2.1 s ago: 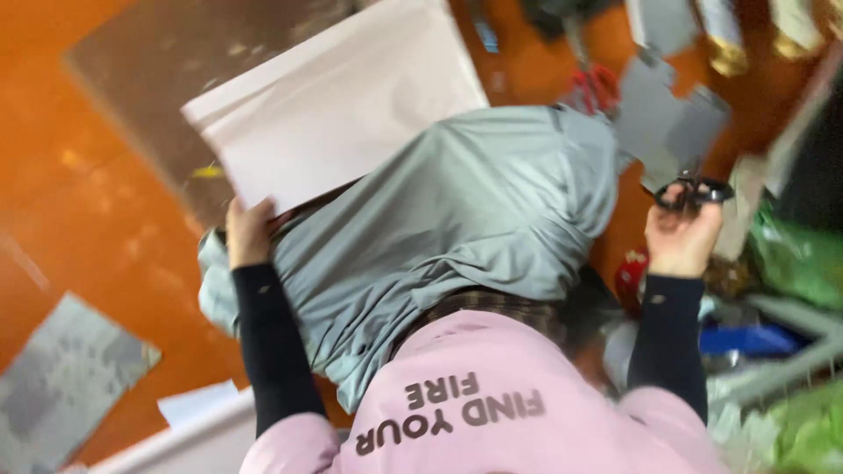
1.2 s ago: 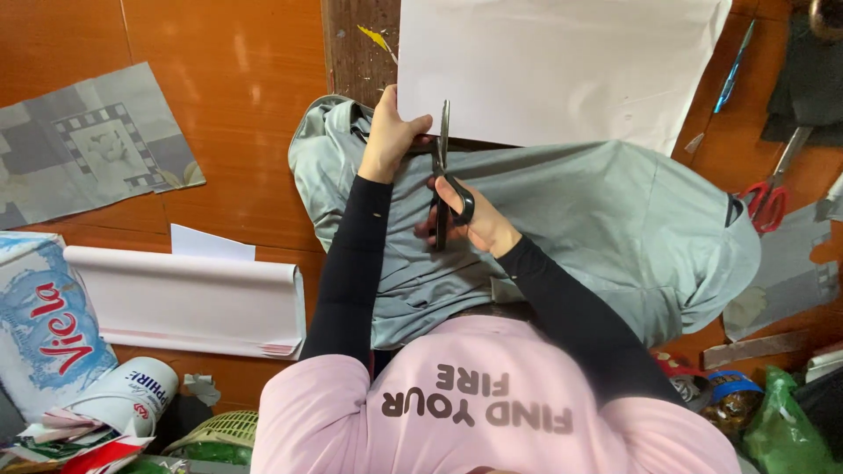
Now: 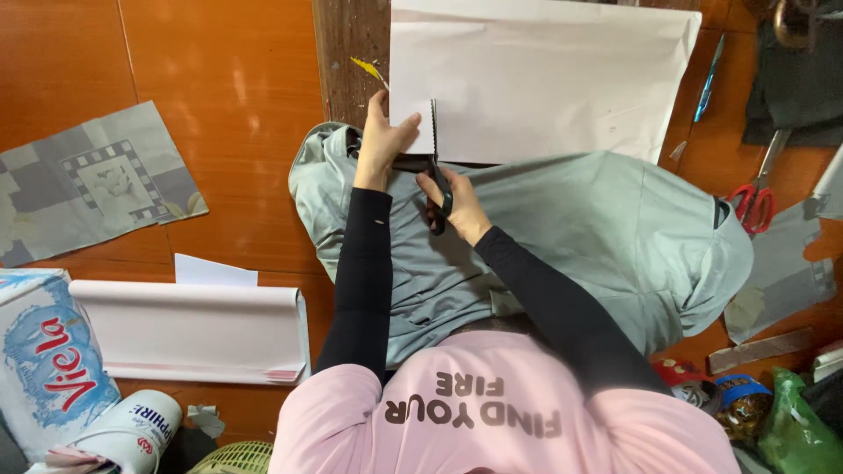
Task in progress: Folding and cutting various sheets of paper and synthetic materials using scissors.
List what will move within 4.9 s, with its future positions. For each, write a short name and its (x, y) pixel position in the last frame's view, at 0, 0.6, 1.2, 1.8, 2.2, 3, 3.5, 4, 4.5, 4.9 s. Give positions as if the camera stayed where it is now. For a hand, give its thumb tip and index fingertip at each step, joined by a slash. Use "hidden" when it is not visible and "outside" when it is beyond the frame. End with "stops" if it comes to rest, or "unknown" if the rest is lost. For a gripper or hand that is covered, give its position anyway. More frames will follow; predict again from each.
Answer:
black-handled pinking shears: (435, 169) (436, 141) (433, 109) (439, 79) (442, 62) (462, 230) (470, 247) (470, 244) (466, 243) (450, 208)
folded white paper sheet: (537, 82) (536, 82) (532, 75) (534, 77) (554, 74) (533, 117) (532, 92) (530, 91) (534, 97) (532, 99)
white zigzag-edged paper strip: hidden hidden hidden hidden (416, 69) (221, 101) (233, 99) stops
left hand: (418, 118)/(393, 91) (416, 125)/(400, 86) (416, 119)/(403, 84) (420, 125)/(401, 82) (421, 128)/(399, 82) (300, 112)/(255, 82) (421, 123)/(402, 115) (439, 141)/(434, 113) (441, 137)/(432, 114) (445, 148)/(431, 117)
right hand: (420, 177)/(422, 185) (417, 151)/(424, 164) (414, 116)/(417, 127) (416, 89)/(421, 89) (419, 75)/(443, 41) (464, 249)/(459, 208) (475, 270)/(473, 226) (474, 270)/(468, 225) (479, 256)/(469, 222) (458, 211)/(454, 185)

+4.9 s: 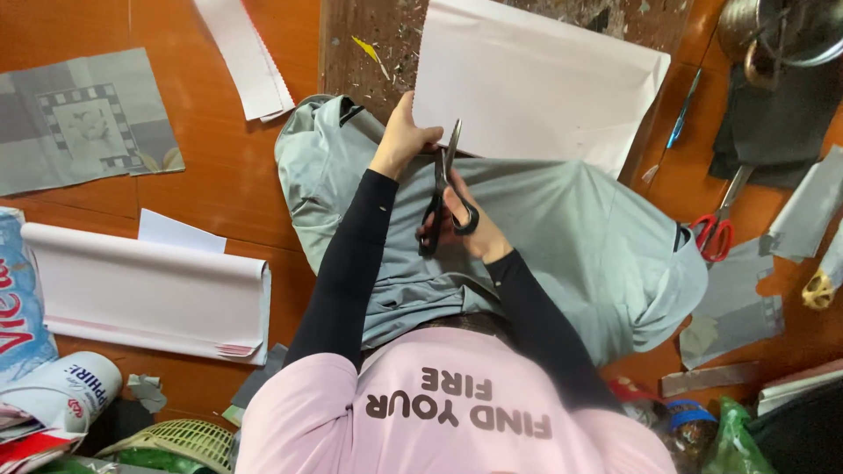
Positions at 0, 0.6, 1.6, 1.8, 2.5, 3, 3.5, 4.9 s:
black-handled pinking shears: (444, 188) (445, 183) (451, 145) (458, 127) (461, 79) (461, 64) (513, 151) (467, 217)
folded white paper sheet: (533, 90) (534, 92) (537, 94) (537, 92) (542, 95) (553, 94) (557, 108) (536, 122)
white zigzag-edged paper strip: hidden hidden hidden hidden (441, 76) (439, 76) (249, 27) (238, 60)
left hand: (443, 130)/(432, 99) (439, 130)/(428, 96) (435, 122)/(423, 78) (437, 123)/(426, 78) (438, 125)/(428, 81) (436, 128)/(423, 82) (277, 77)/(233, 33) (454, 140)/(446, 114)
right hand: (453, 191)/(448, 167) (435, 189)/(449, 158) (432, 151)/(451, 120) (446, 133)/(459, 108) (441, 92)/(464, 66) (436, 76)/(465, 45) (502, 163)/(516, 122) (468, 226)/(465, 200)

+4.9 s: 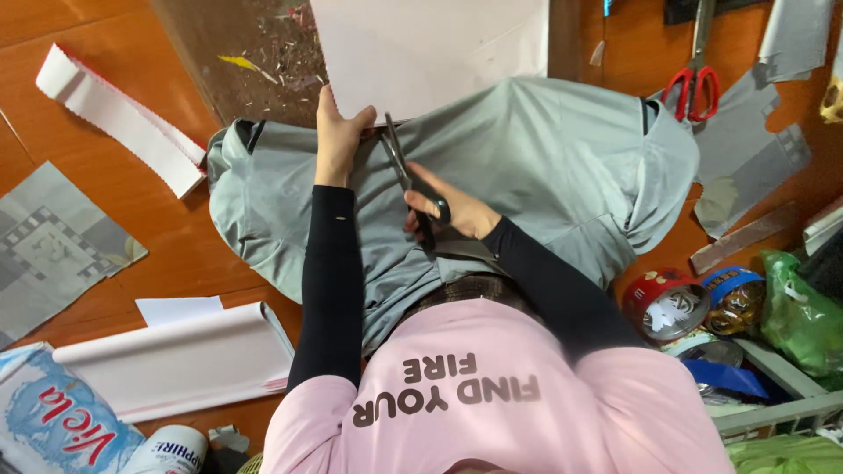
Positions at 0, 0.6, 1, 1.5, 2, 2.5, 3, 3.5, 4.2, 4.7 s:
black-handled pinking shears: (411, 184) (398, 160) (397, 140) (392, 113) (387, 73) (382, 37) (373, 17) (438, 129) (451, 120) (459, 123)
folded white paper sheet: (435, 53) (433, 47) (439, 35) (444, 18) (447, 17) (471, 12) (468, 3) (468, 3) outside (439, 1)
white zigzag-edged paper strip: hidden hidden hidden hidden hidden (372, 44) (367, 46) (155, 81) (174, 113) (174, 113)
left hand: (371, 108)/(351, 84) (375, 111)/(353, 87) (369, 97)/(333, 64) (373, 102)/(341, 53) (374, 98)/(339, 55) (380, 101)/(340, 54) (369, 96)/(324, 48) (158, 142)/(92, 118) (399, 75)/(388, 81) (403, 81)/(384, 71)
right hand: (409, 196)/(407, 165) (389, 180)/(392, 139) (380, 160)/(390, 115) (376, 134)/(389, 85) (368, 97)/(381, 44) (365, 62)/(380, 10) (358, 34)/outside (434, 139)/(427, 101) (460, 125)/(450, 92) (469, 129)/(456, 96)

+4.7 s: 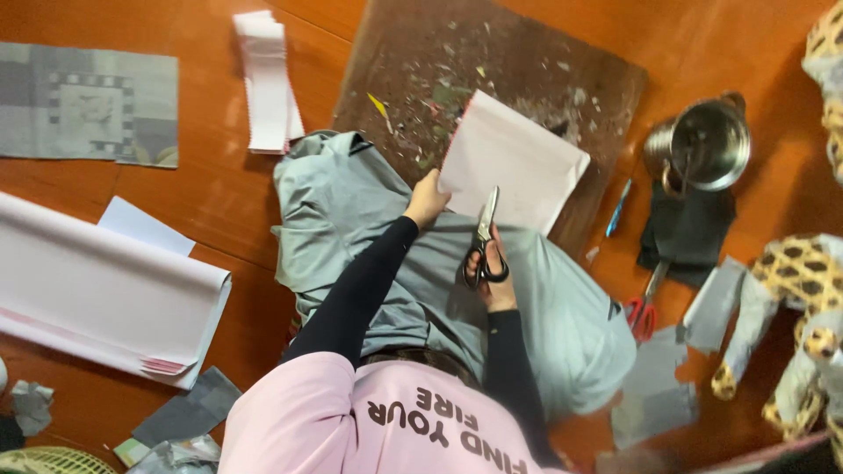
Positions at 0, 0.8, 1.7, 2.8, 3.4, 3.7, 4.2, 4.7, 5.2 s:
black-handled pinking shears: (485, 238) (441, 291) (438, 297) (447, 278) (444, 281) (438, 268) (431, 251) (435, 237) (435, 237)
folded white paper sheet: (511, 165) (499, 167) (496, 170) (491, 165) (494, 162) (489, 157) (491, 167) (496, 176) (495, 178)
left hand: (449, 192)/(441, 178) (444, 201)/(426, 177) (455, 199)/(450, 194) (453, 203)/(448, 190) (455, 200)/(447, 186) (448, 197)/(445, 185) (435, 203)/(431, 194) stops
right hand: (493, 245)/(489, 221) (448, 311)/(445, 276) (449, 302)/(438, 273) (458, 280)/(448, 262) (460, 286)/(443, 263) (454, 273)/(440, 252) (438, 254)/(438, 239) (432, 239)/(437, 224) (439, 239)/(438, 225)

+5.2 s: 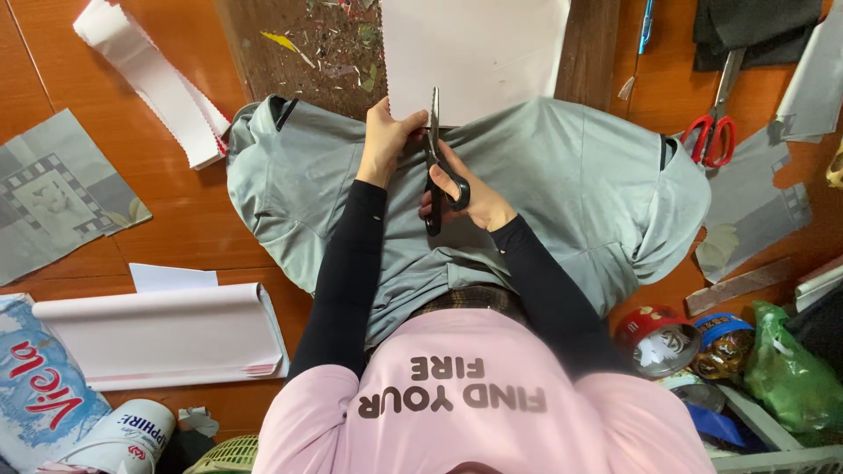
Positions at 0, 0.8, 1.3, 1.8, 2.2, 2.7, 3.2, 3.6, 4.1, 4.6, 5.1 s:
black-handled pinking shears: (436, 161) (439, 159) (443, 138) (442, 117) (440, 113) (443, 85) (443, 52) (449, 31) (442, 28) (463, 131) (480, 153)
folded white paper sheet: (474, 55) (474, 56) (481, 42) (482, 42) (488, 42) (494, 40) (497, 33) (514, 30) (522, 28) stops
white zigzag-edged paper strip: hidden hidden hidden hidden hidden hidden (413, 38) (418, 37) (412, 35) (191, 51) (151, 121)
left hand: (425, 111)/(419, 104) (426, 111)/(418, 102) (433, 112)/(421, 90) (418, 110)/(400, 66) (419, 107)/(400, 64) (423, 107)/(403, 62) (425, 103)/(406, 59) (427, 102)/(408, 58) (426, 99)/(406, 56) (226, 87)/(174, 48) (280, 77)/(267, 58)
right hand: (435, 167)/(437, 141) (421, 175)/(435, 132) (424, 148)/(439, 112) (427, 130)/(436, 99) (429, 123)/(441, 89) (424, 95)/(439, 56) (421, 68)/(440, 27) (425, 40)/(446, 3) (416, 39)/(431, 5) (455, 140)/(456, 100) (474, 159)/(479, 131)

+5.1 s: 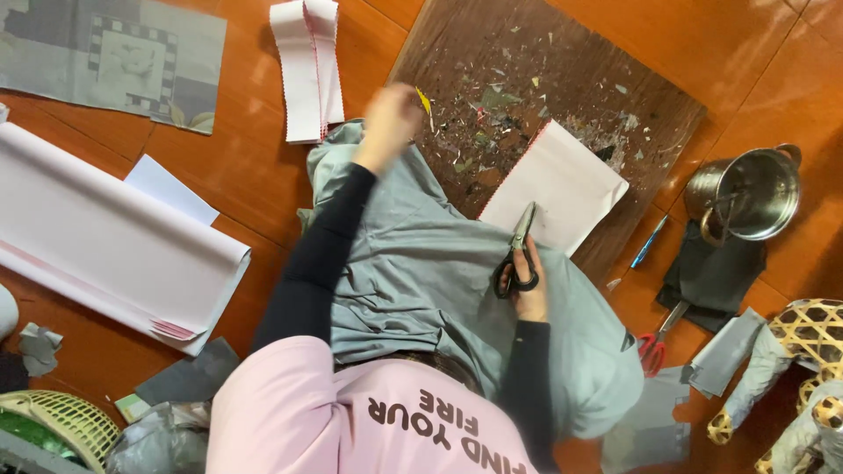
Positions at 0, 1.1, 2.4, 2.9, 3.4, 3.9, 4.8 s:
black-handled pinking shears: (519, 252) (491, 254) (492, 209) (506, 199) (518, 181) (530, 162) (536, 161)
folded white paper sheet: (556, 190) (528, 134) (525, 156) (524, 167) (526, 171) (536, 178) (546, 167)
white zigzag-edged paper strip: hidden hidden hidden hidden hidden (511, 151) (495, 99)
left hand: (412, 109)/(413, 92) (476, 167)/(476, 147) (490, 187)/(492, 164) (487, 191)/(492, 145) (488, 196)/(492, 150) (488, 195)/(496, 150) (476, 149)/(472, 98)
right hand: (518, 253)/(523, 236) (490, 263)/(507, 231) (480, 209)/(500, 195) (497, 203)/(504, 188) (505, 185)/(516, 172) (516, 163)/(530, 153) (522, 164)/(543, 142)

